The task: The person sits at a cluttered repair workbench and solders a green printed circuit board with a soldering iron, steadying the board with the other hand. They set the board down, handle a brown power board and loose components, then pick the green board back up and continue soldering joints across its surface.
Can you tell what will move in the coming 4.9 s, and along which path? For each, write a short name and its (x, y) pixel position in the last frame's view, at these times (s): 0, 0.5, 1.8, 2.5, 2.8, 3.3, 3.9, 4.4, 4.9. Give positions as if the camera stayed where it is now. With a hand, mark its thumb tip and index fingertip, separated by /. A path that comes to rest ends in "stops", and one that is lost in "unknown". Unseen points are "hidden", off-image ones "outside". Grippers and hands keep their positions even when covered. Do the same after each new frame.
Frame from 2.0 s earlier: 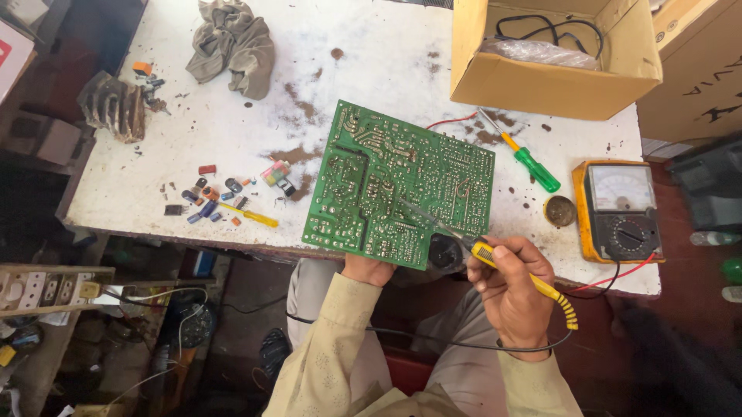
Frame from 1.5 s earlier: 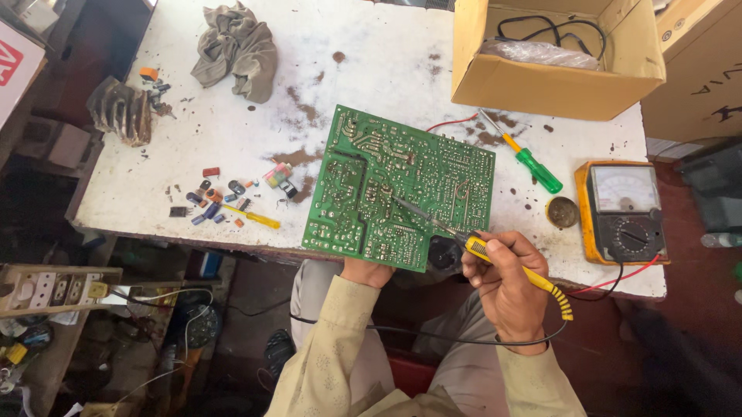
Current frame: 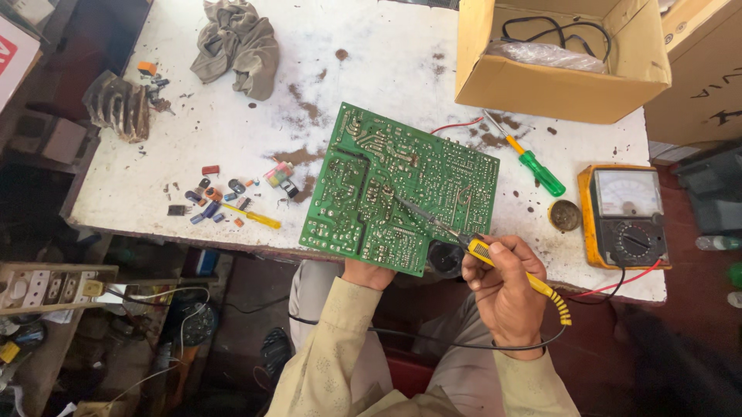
green printed circuit board with brown component side: (399, 189) (399, 188) (400, 189) (398, 189) (398, 189) (392, 192) (404, 171) (515, 142) (516, 146)
yellow soldering iron: (482, 251) (483, 251) (483, 253) (481, 254) (480, 252) (540, 289) (604, 299) (613, 183) (635, 180)
left hand: (367, 208)/(390, 193) (369, 205)/(391, 191) (366, 203)/(392, 187) (371, 203)/(393, 186) (368, 204)/(392, 188) (374, 210)/(389, 198) (408, 202)/(412, 189) (448, 178)/(445, 173) (245, 158)/(246, 160)
right hand: (500, 247)/(485, 245) (499, 248)/(486, 245) (500, 250)/(486, 245) (498, 249)/(484, 249) (495, 246)/(484, 249) (559, 288)/(538, 288) (625, 323)/(595, 290) (559, 183)/(589, 171) (597, 178)/(621, 171)

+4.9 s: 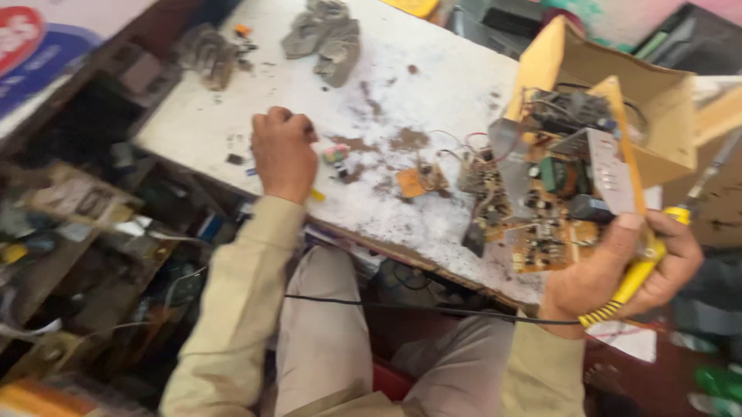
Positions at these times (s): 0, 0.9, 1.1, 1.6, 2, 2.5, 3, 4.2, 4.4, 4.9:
green printed circuit board with brown component side: (568, 180) (561, 172) (473, 167) (430, 196) stops
yellow soldering iron: (665, 229) (647, 223) (554, 208) (545, 256) (516, 281) (498, 280) stops
left hand: (309, 133)/(310, 135) (518, 207)/(513, 187) (470, 208)/(475, 193) (399, 209)/(420, 199) (403, 211)/(420, 197) (408, 214)/(421, 199) (404, 209)/(421, 195) stops
right hand: (634, 221)/(654, 220) (600, 216)/(640, 213) (480, 208)/(532, 206) (561, 270)/(549, 243) (537, 288)/(523, 271) (514, 280)/(502, 273) stops

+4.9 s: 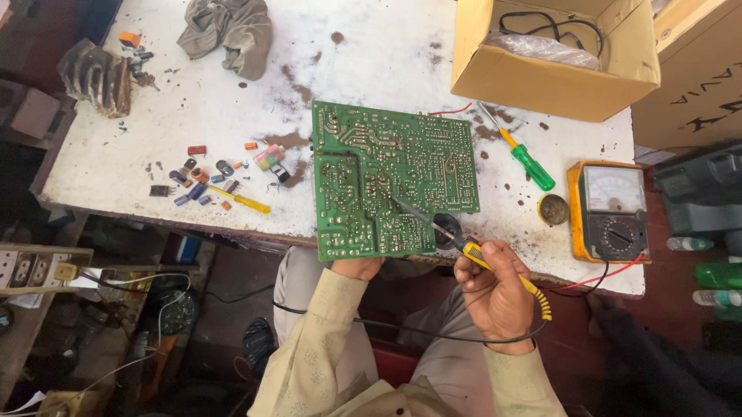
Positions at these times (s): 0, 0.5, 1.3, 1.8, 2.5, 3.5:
green printed circuit board with brown component side: (393, 177) (394, 178) (368, 178) (407, 152) (496, 126) (473, 142)
yellow soldering iron: (475, 253) (474, 251) (552, 314) (386, 192) (584, 170) (543, 205)
left hand: (365, 193)/(382, 172) (365, 193)/(381, 170) (366, 210)/(383, 196) (338, 219)/(362, 188) (258, 180)/(259, 177) (443, 173)/(443, 138)
right hand: (493, 248)/(480, 244) (490, 246)/(477, 244) (574, 315)/(550, 312) (349, 257)/(365, 210) (540, 170)/(585, 155) (487, 207)/(541, 193)

